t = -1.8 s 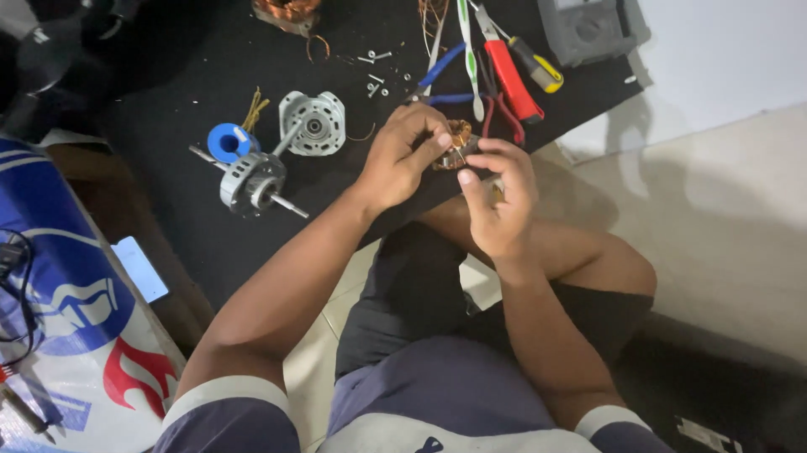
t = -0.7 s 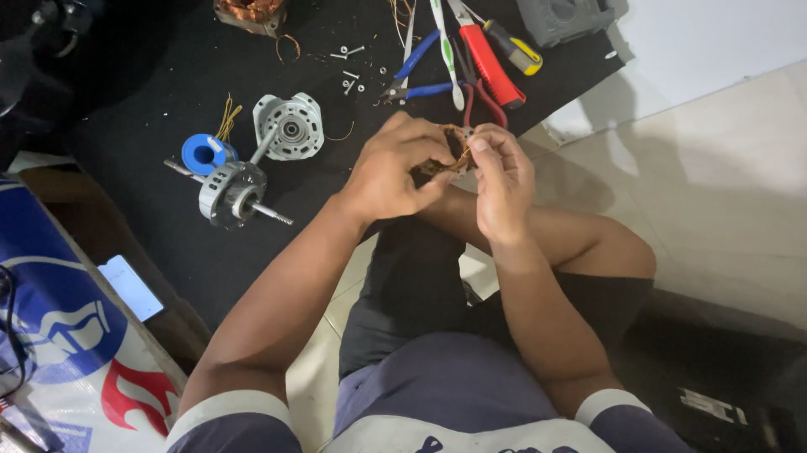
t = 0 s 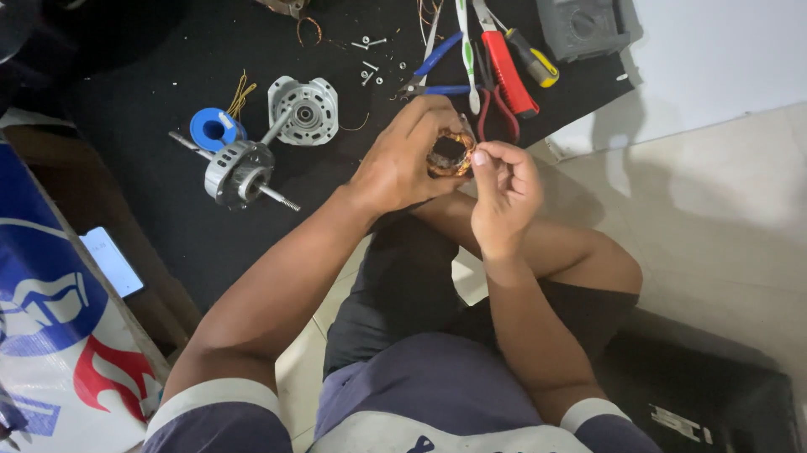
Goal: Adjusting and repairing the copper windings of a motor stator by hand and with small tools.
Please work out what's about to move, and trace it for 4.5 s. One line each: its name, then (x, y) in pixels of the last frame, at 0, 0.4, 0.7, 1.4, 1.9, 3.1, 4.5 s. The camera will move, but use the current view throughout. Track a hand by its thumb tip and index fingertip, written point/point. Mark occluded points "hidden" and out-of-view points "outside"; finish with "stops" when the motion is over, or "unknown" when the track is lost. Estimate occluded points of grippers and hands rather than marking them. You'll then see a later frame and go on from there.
small copper-wound stator: (450, 152) (454, 152) (456, 153) (458, 157) (462, 163) stops
left hand: (466, 181)/(462, 127) (474, 165)/(460, 125) (475, 163)/(461, 126) (477, 166)/(472, 129) (476, 182)/(476, 136) (473, 196)/(484, 143) (483, 192)/(480, 142)
right hand: (477, 157)/(483, 150) (484, 160)/(496, 155) (482, 169)/(490, 162) (482, 174)/(488, 162) (483, 176)/(499, 158) (483, 182)/(498, 171) (505, 166)/(505, 167)

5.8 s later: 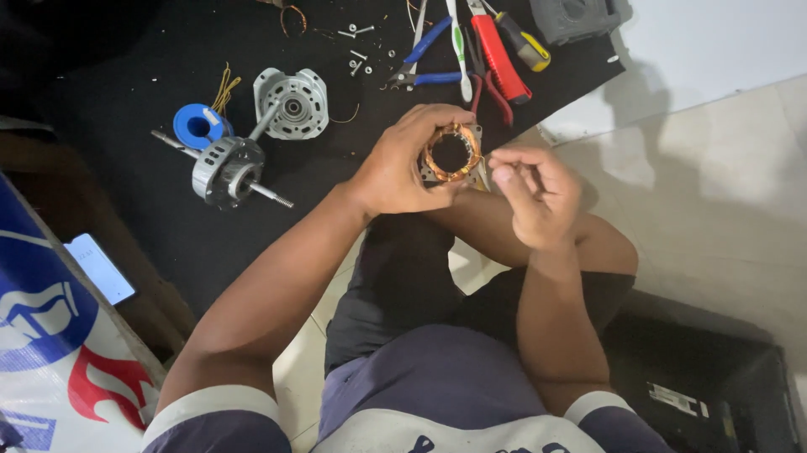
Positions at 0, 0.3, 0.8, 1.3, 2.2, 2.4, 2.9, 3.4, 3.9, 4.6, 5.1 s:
small copper-wound stator: (451, 152) (454, 159) (457, 163) (457, 158) (454, 157) (455, 156) (455, 155) (454, 159) (457, 162) (455, 168) (458, 174)
left hand: (464, 184)/(468, 115) (466, 191)/(473, 125) (466, 195)/(476, 134) (470, 195)/(473, 131) (469, 191)/(470, 128) (469, 188)/(469, 128) (470, 189)/(469, 126) (469, 193)/(469, 129) (474, 190)/(475, 129) (468, 197)/(477, 140) (466, 207)/(477, 149)
right hand: (499, 168)/(499, 158) (484, 178)/(486, 170) (485, 175)/(487, 174) (485, 168)/(491, 164) (484, 164)/(491, 158) (487, 161)/(492, 158) (487, 167)/(491, 160) (487, 175)/(494, 166) (489, 171)/(498, 161) (488, 178)/(492, 166) (491, 182)/(493, 177)

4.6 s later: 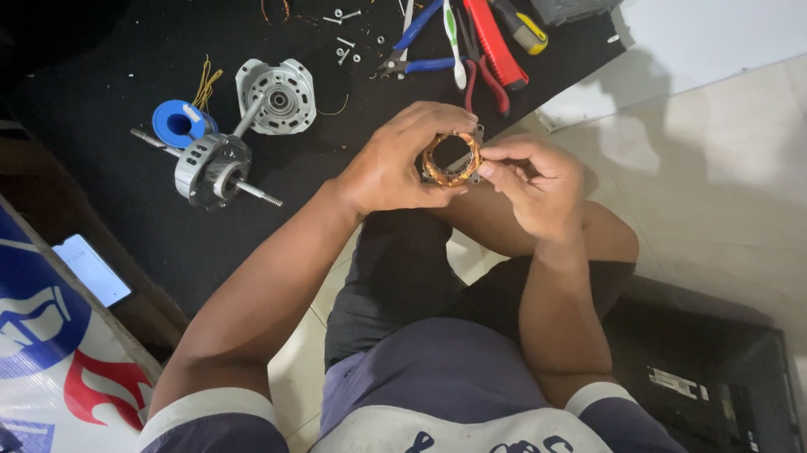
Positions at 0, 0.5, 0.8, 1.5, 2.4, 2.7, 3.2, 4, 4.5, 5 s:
right hand: (486, 166)/(490, 154) (489, 171)/(491, 165) (495, 162)/(494, 162) (485, 160)/(486, 159) (508, 151)/(495, 146) (494, 159)/(488, 153) (482, 165)/(482, 152) (487, 160)/(485, 152) (481, 159)/(484, 156) (487, 164)/(489, 156)

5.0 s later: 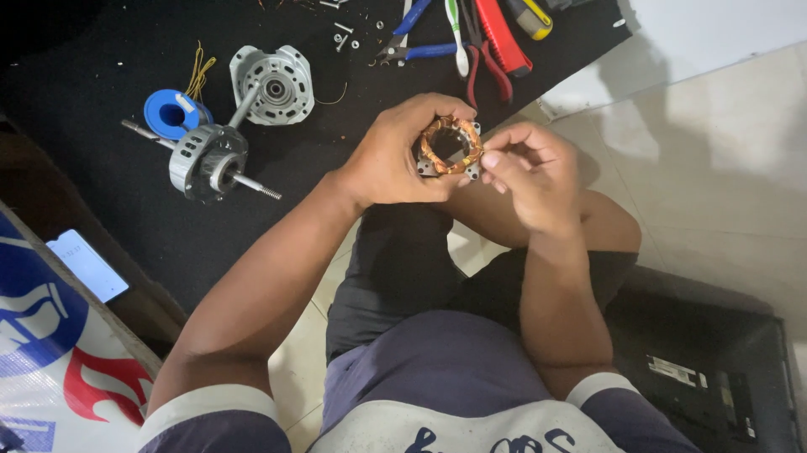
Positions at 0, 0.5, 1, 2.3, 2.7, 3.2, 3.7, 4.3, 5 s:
small copper-wound stator: (450, 146) (453, 150) (453, 147) (455, 150) (453, 151) (452, 155) (456, 161) stops
left hand: (466, 179)/(467, 115) (470, 180)/(471, 118) (468, 179)/(470, 115) (471, 182)/(472, 117) (469, 184)/(470, 119) (473, 184)/(476, 121) (479, 189)/(483, 130) (478, 187)/(478, 124) (481, 190)/(483, 129)

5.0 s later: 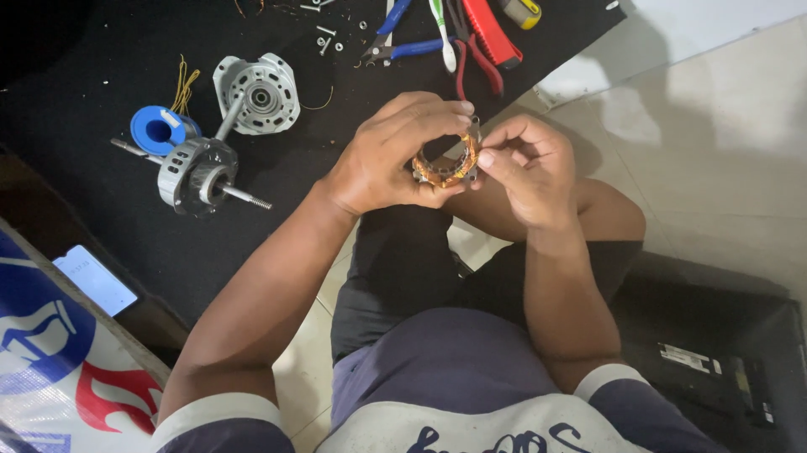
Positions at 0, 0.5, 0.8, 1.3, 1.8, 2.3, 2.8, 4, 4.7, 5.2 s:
small copper-wound stator: (445, 156) (443, 152) (468, 158) (506, 126) (493, 131) (559, 207) (601, 206) (564, 43) outside outside
silver motor housing with rotor shaft: (198, 175) (198, 175) (198, 175) (198, 175) (198, 175) (198, 175) (225, 118) outside outside outside
left hand: (470, 183)/(468, 121) (469, 185)/(464, 106) (472, 179)/(468, 102) (442, 139)/(440, 72) (432, 143)/(432, 65) (500, 200)/(507, 163) (361, 101)/(319, 42) outside outside outside
right hand: (480, 155)/(487, 144) (480, 151)/(486, 140) (478, 148)/(481, 139) (487, 158)/(491, 148) (484, 157)/(489, 145) (500, 186)/(476, 146) (547, 148)/(529, 105) (518, 49)/outside outside outside

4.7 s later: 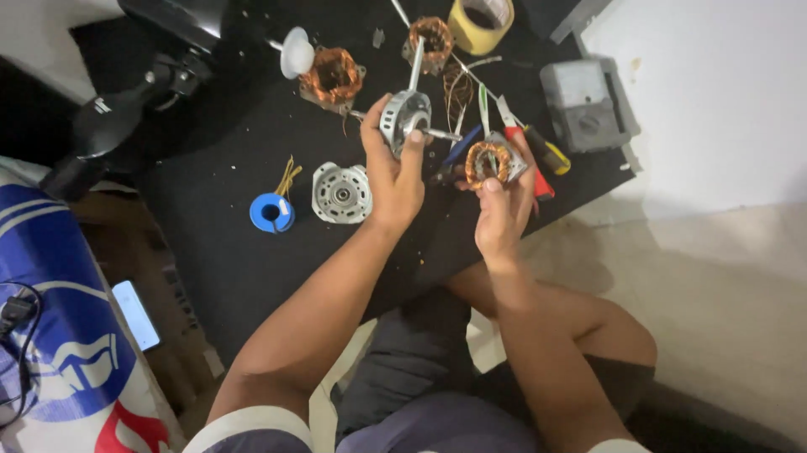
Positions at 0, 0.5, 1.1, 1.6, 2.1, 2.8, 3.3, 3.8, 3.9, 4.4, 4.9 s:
small copper-wound stator: (493, 164) (487, 191) (446, 208) (449, 218) stops
silver motor housing with rotor shaft: (405, 122) (408, 136) (416, 133) (414, 133) (410, 145) stops
thin copper-colored wire piece: hidden hidden hidden (468, 89) (483, 185) (479, 172) (477, 184) (459, 181) (463, 183) (497, 224) (506, 209)
left hand: (413, 131)/(383, 96) (416, 154)/(418, 117) (425, 149)/(430, 134) (414, 142)/(410, 128) (472, 197)/(458, 150) (406, 147)/(419, 139) (398, 144)/(411, 136) (459, 189)/(464, 186) (462, 191)/(467, 188) (492, 236)/(494, 236) (486, 226)/(487, 191)
right hand: (492, 175)/(518, 133) (504, 198)/(495, 164) (440, 234)/(433, 212) (477, 94)/(482, 99) (500, 174)/(496, 169) (578, 204)/(569, 202) (582, 212)/(586, 212) (604, 205)/(627, 195) (589, 208)/(624, 188) (506, 212)/(499, 206) (517, 219)/(517, 217)

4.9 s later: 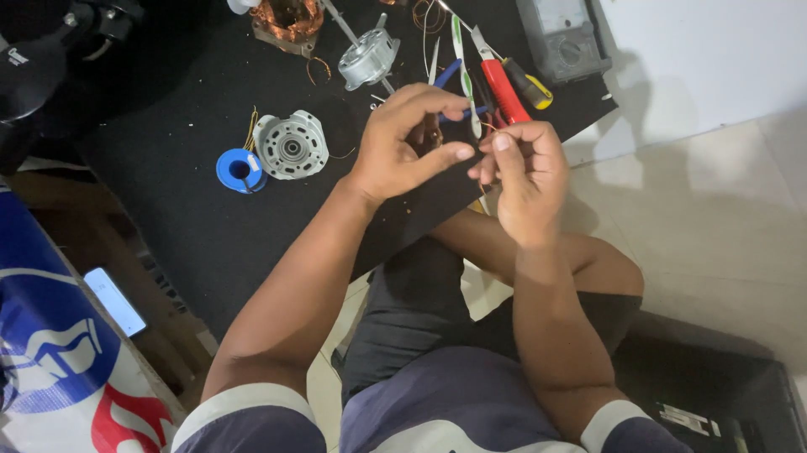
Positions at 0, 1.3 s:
thin copper-colored wire piece: (488, 130) (473, 148)
left hand: (466, 151)/(463, 109) (464, 146)/(463, 142)
right hand: (500, 141)/(501, 138) (483, 155)/(483, 153)

